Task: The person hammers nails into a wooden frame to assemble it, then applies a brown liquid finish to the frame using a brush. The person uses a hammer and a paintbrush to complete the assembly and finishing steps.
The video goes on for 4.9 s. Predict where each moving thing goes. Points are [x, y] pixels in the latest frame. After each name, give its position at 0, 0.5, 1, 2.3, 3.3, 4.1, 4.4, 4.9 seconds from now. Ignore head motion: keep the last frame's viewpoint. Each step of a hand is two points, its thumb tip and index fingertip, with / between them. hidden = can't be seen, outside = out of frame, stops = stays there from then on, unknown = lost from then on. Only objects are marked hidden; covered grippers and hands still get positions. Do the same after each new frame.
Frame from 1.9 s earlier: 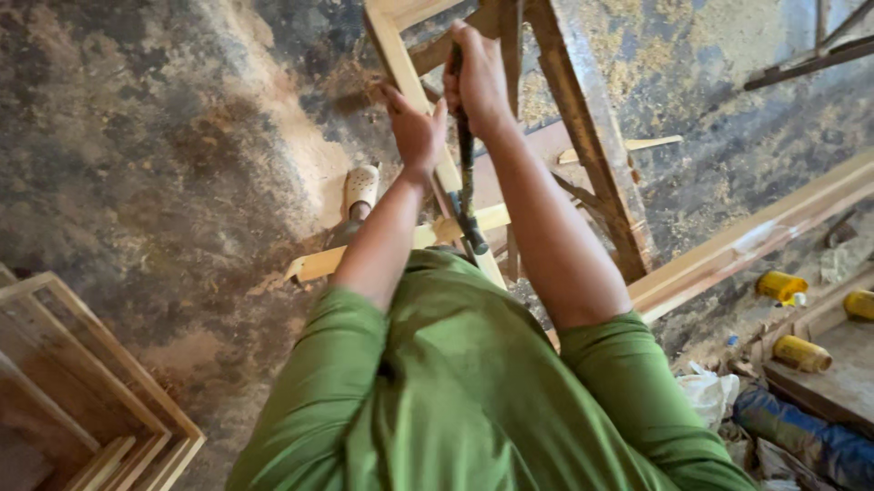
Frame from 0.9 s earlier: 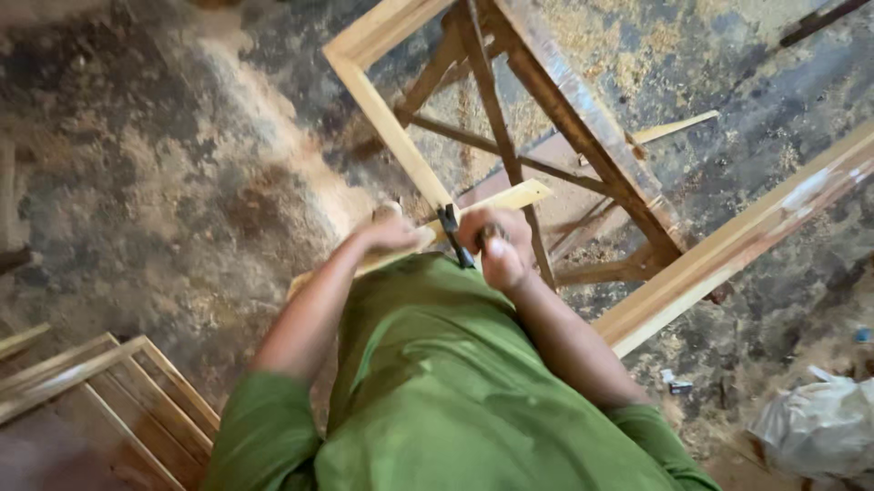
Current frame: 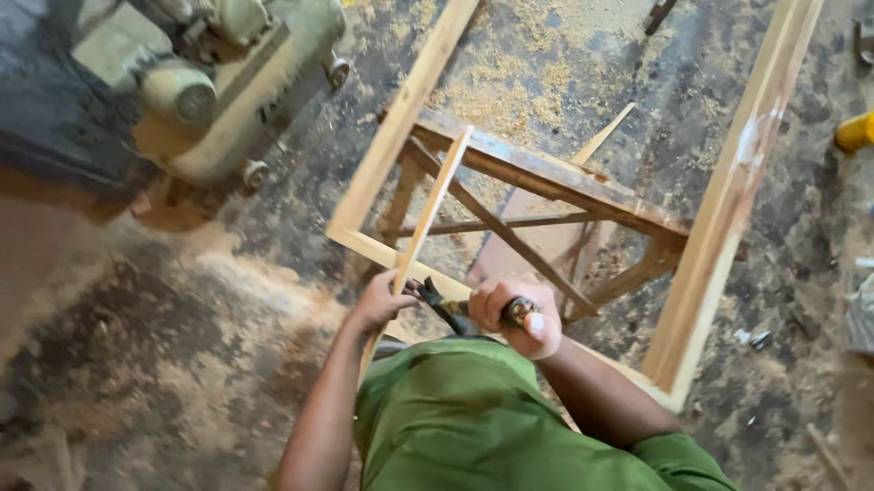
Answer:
black-handled claw hammer: [475, 308] [399, 227] [480, 165] [431, 20] outside [363, 28] [321, 15] [289, 53]
thin pale wooden strip: [411, 256] [377, 191] [425, 124] [312, 1] [341, 9] [349, 44] [332, 46] [308, 64]
left hand: [415, 301]/[412, 290] [390, 239]/[391, 236] [412, 175]/[415, 170] [360, 91]/[362, 80] [441, 35]/[431, 18] [360, 123]/[378, 115] [353, 134]/[360, 132] [359, 148]/[367, 152]
right hand: [533, 320]/[495, 323] [469, 232]/[436, 242] [516, 169]/[486, 177] outside outside [394, 43]/[382, 47] [360, 38]/[344, 43] [324, 78]/[313, 82]

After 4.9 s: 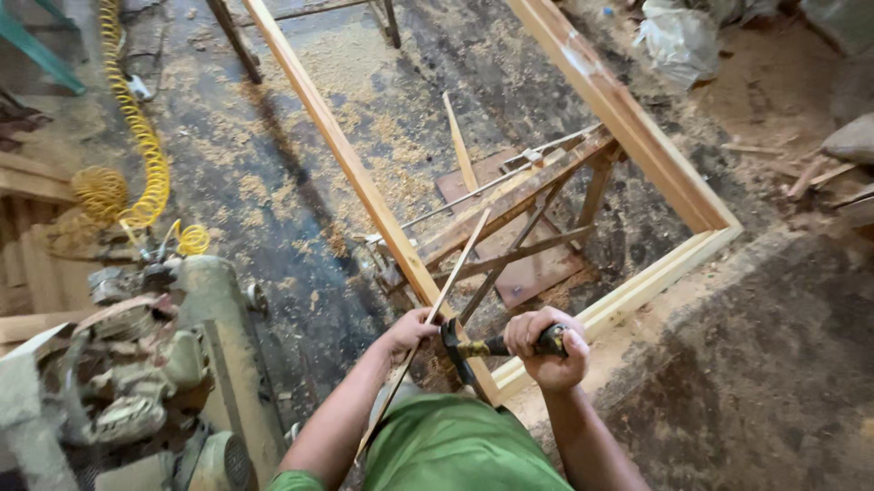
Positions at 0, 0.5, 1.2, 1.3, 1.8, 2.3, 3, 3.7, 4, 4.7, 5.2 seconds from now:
black-handled claw hammer: [497, 346] [567, 416] [557, 398] [541, 386] [488, 341] [454, 300] [268, 178] [161, 48] outside outside outside
thin pale wooden strip: [425, 331] [464, 356] [491, 319] [493, 305] [473, 265] [388, 291] [221, 204] [134, 105] [102, 27] outside outside
left hand: [441, 330]/[445, 325] [456, 360]/[458, 348] [473, 351]/[476, 338] [474, 340]/[478, 325] [476, 297]/[485, 283] [406, 306]/[408, 293] [259, 228]/[259, 219] [173, 135]/[173, 133] [136, 57]/[138, 61] outside outside
right hand: [573, 334]/[535, 343] [654, 413]/[601, 414] [663, 412]/[608, 406] [631, 399]/[581, 395] [564, 359]/[528, 354] [519, 318]/[497, 309] [343, 138]/[320, 145] outside/[193, 14] outside outside outside

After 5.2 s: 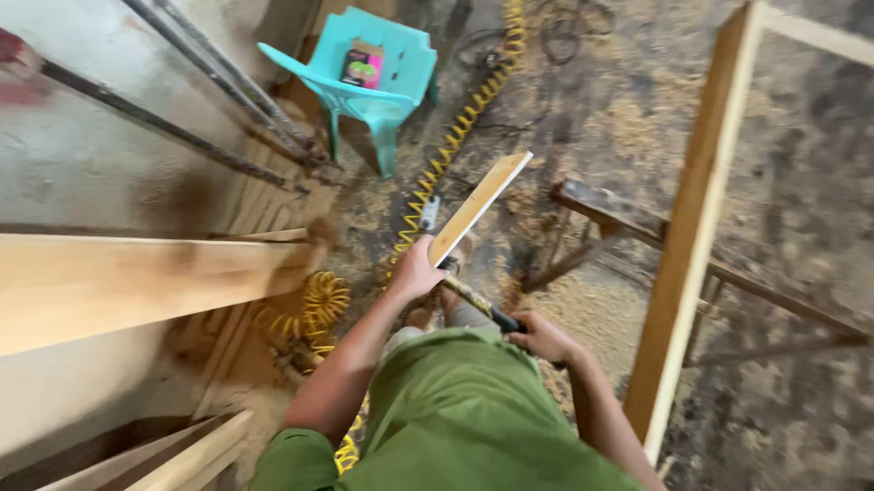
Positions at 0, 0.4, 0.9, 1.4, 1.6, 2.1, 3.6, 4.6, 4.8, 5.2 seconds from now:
black-handled claw hammer: [485, 307] [504, 225] [498, 181] [465, 132] [436, 104] [400, 85] [378, 90] [368, 86] stops
thin pale wooden strip: [434, 254] [425, 224] [412, 113] outside outside outside outside outside hidden hidden
teal plastic chair: [362, 75] [362, 75] [362, 75] [362, 75] [362, 75] [362, 75] [362, 75] [358, 49] [357, 43] [379, 41]
left hand: [447, 272]/[437, 247] [446, 199]/[438, 182] [435, 46]/[416, 39] outside [407, 31]/[392, 40] [402, 53]/[400, 53] [356, 74]/[355, 79] [402, 88]/[380, 106] [406, 85]/[386, 101] [417, 92]/[392, 97]
right hand: [504, 342]/[507, 335] [504, 226]/[512, 231] [502, 185]/[513, 193] [453, 119]/[462, 127] [423, 78]/[428, 88] [398, 54]/[411, 59] [404, 95]/[411, 108] [414, 106]/[424, 115] [418, 107]/[428, 117] [473, 135]/[481, 139]

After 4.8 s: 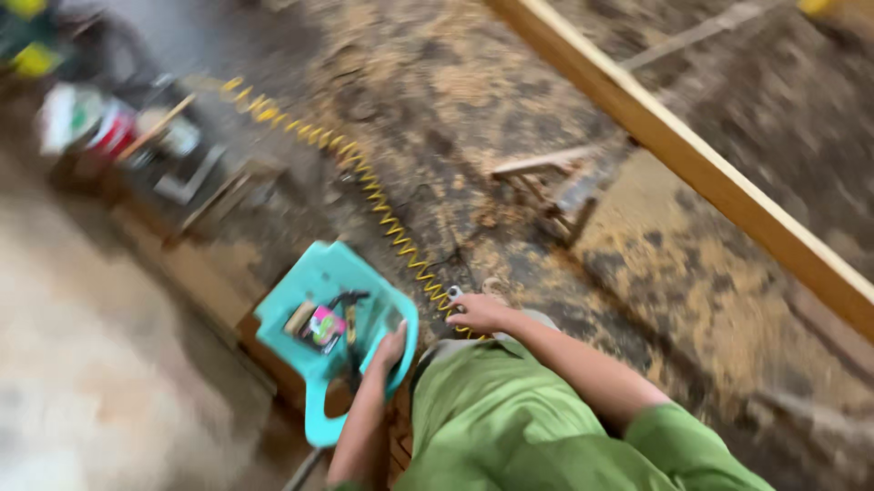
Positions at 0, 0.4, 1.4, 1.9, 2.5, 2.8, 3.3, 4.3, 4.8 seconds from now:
teal plastic chair: [332, 334] [344, 312] [334, 214] hidden hidden hidden hidden hidden hidden
left hand: [408, 314]/[401, 332] [411, 301]/[396, 322] [392, 145]/[370, 155] outside outside outside outside outside outside
right hand: [451, 322]/[453, 309] [500, 282]/[497, 271] [491, 100]/[485, 107] outside outside outside outside outside outside

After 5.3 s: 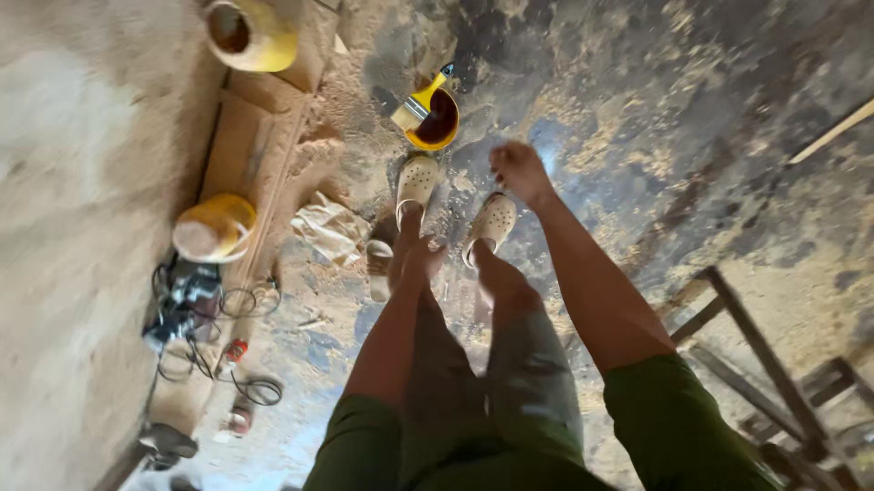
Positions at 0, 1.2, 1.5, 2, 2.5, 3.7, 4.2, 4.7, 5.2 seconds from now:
yellow plastic cup: [432, 120] [442, 149] [448, 145] [574, 177] [771, 249] outside hidden hidden hidden
yellow-handled paintbrush: [422, 100] [522, 139] [607, 241] [675, 413] [842, 417] hidden hidden hidden hidden
left hand: [450, 245]/[431, 230] [428, 188]/[422, 188] [428, 159]/[422, 158] [539, 159]/[517, 170] [734, 198]/[710, 211] unknown
right hand: [492, 160]/[492, 163] [530, 165]/[533, 151] [591, 281]/[595, 274] [672, 434]/[674, 428] [839, 405]/[842, 387] unknown

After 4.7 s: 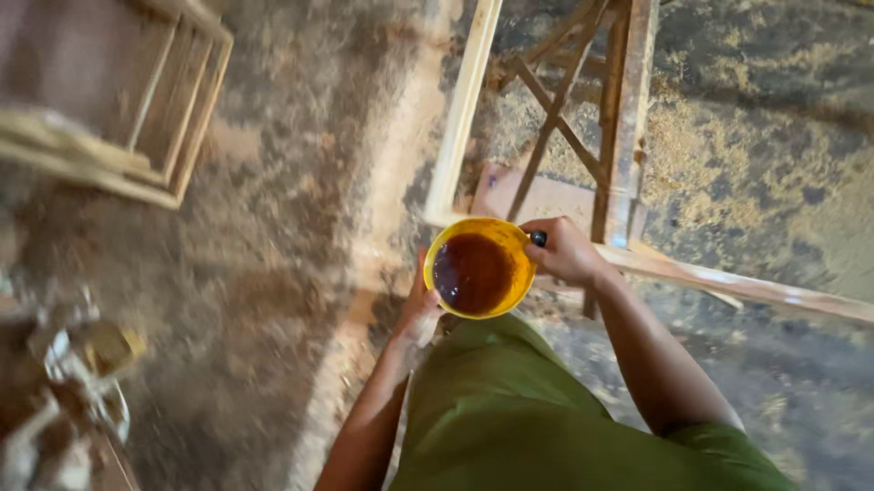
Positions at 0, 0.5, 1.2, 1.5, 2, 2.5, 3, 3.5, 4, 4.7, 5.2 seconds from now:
yellow plastic cup: [479, 269] [368, 136] outside outside outside outside outside outside outside outside outside
yellow-handled paintbrush: [530, 239] [418, 109] outside outside outside outside outside outside outside outside [520, 4]
left hand: [432, 296]/[425, 251] [306, 124]/[344, 111] outside outside outside outside outside outside outside outside outside
right hand: [528, 251]/[517, 239] [412, 112]/[412, 103] outside outside outside outside outside outside outside outside [539, 9]/[529, 21]

